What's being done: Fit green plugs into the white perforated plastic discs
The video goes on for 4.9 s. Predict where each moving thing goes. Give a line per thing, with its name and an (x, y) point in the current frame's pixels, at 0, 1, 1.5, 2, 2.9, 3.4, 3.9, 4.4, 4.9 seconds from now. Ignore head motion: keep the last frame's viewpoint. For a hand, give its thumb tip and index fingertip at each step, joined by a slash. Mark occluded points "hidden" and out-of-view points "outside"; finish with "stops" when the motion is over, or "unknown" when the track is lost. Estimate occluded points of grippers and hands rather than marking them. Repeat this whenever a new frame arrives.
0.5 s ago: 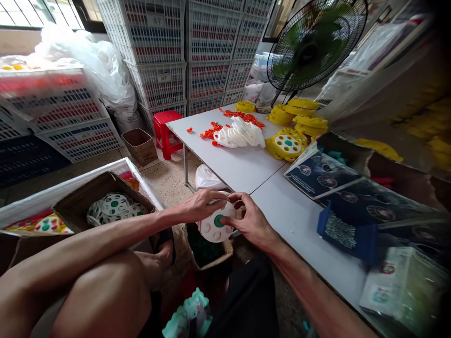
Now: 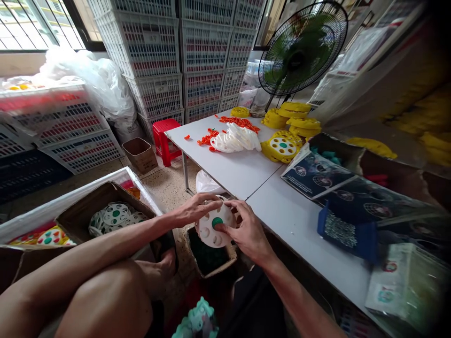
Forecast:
white perforated disc: (216, 224) (220, 228) (223, 220) (219, 205) (195, 190) (187, 185) (103, 210) hidden hidden
round green plug: (217, 223) (221, 228) (225, 219) (223, 204) (196, 190) (187, 184) (104, 210) hidden hidden
stack of white perforated discs: (211, 223) (211, 223) (215, 231) (208, 225) (187, 230) (187, 239) (188, 217) (197, 198) (224, 250)
left hand: (222, 202)/(222, 210) (222, 204)/(224, 210) (218, 205)/(224, 209) (207, 206)/(213, 205) (192, 212)/(194, 209) (190, 228)/(197, 221) (190, 201)/(192, 197) (197, 191)/(198, 183) (230, 243)/(230, 211)
right hand: (216, 224)/(223, 205) (219, 229)/(224, 214) (224, 216)/(231, 204) (225, 198)/(225, 193) (197, 192)/(209, 178) (187, 183)/(199, 171) (180, 186)/(180, 180) (229, 224)/(229, 218) (255, 263)/(245, 227)

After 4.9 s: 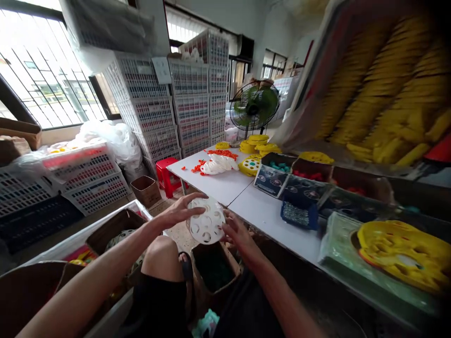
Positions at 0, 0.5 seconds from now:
stack of white perforated discs: (206, 221) (213, 246)
left hand: (205, 209)/(207, 199) (211, 237)/(207, 227)
right hand: (222, 223)/(221, 211) (222, 246)/(226, 232)

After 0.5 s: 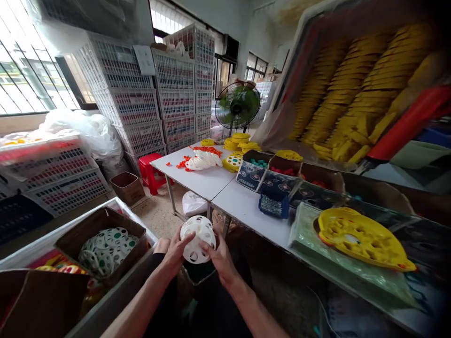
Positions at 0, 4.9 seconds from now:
right hand: (206, 239)/(210, 225) (228, 185)/(228, 180)

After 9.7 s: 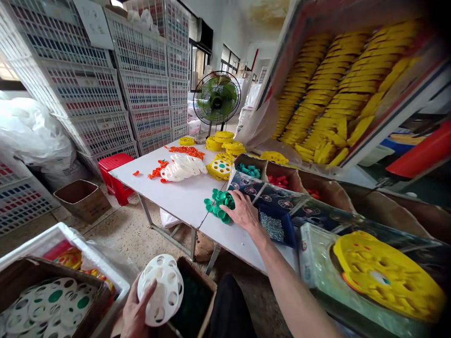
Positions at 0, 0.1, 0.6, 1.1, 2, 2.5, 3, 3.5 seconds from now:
stack of white perforated discs: (161, 289) (166, 288) (201, 270) (208, 294) (196, 312) (199, 323) (177, 293) (174, 286)
white perforated disc: hidden hidden hidden hidden hidden (204, 324) (189, 288) (187, 279)
left hand: (156, 277)/(150, 269) (161, 275)/(154, 266) (196, 260)/(181, 246) (199, 276)/(195, 262) (177, 312)/(170, 286) (193, 313)/(190, 278) (173, 285)/(171, 267) (171, 278)/(170, 264)
right hand: (224, 205)/(228, 192) (226, 205)/(230, 192) (227, 240)/(223, 232) (222, 296)/(219, 276) (209, 329)/(212, 284) (218, 310)/(206, 274) (219, 224)/(216, 226) (217, 248)/(215, 242)

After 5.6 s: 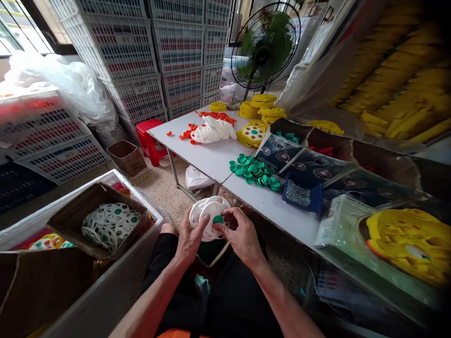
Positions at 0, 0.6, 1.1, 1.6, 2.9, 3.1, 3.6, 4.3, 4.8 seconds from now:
stack of white perforated discs: (206, 216) (207, 214) (211, 219) (211, 224) (140, 242) (138, 241) (167, 239) (178, 231) (184, 227)
white perforated disc: (216, 222) (216, 223) (220, 225) (219, 227) (138, 204) (111, 215) (111, 215) hidden hidden
round green plug: (218, 221) (216, 224) (220, 226) (219, 227) (137, 203) (110, 216) (110, 216) hidden hidden
white perforated disc: hidden hidden hidden hidden (145, 243) (144, 241) (173, 240) (185, 231) (192, 225)
left hand: (207, 215)/(203, 207) (203, 214)/(198, 205) (207, 218)/(202, 208) (208, 217)/(205, 208) (133, 244)/(135, 229) (130, 243)/(133, 228) (164, 232)/(164, 221) (175, 223)/(174, 214) (180, 216)/(177, 209)
right hand: (214, 223)/(222, 218) (214, 226)/(229, 211) (217, 228)/(225, 216) (218, 229)/(225, 212) (115, 202)/(126, 188) (126, 208)/(130, 194) (178, 228)/(179, 222) (202, 225)/(203, 226) (250, 183)/(246, 182)

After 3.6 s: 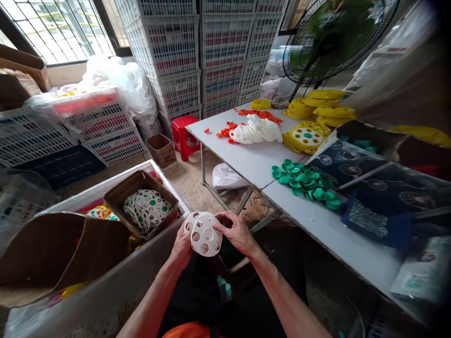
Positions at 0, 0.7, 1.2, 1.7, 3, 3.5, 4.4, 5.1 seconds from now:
stack of white perforated discs: (201, 232) (213, 228) (219, 225) (226, 223) (238, 222) (237, 223) (240, 223) (234, 225)
white perforated disc: (206, 235) (220, 229) (227, 224) (234, 223) (247, 229) (249, 231) (253, 236) (205, 219)
round green plug: hidden hidden hidden (303, 189) (251, 231) (251, 233) (252, 237) (205, 219)
left hand: (200, 225)/(198, 214) (212, 219)/(208, 209) (217, 213)/(212, 205) (223, 211)/(218, 203) (240, 220)/(235, 211) stops
right hand: (213, 224)/(213, 218) (240, 227)/(238, 228) (299, 192)/(294, 191) (311, 191)/(307, 192) (254, 234)/(250, 228) (255, 233)/(260, 221) (250, 237)/(263, 226) (206, 214)/(210, 200)

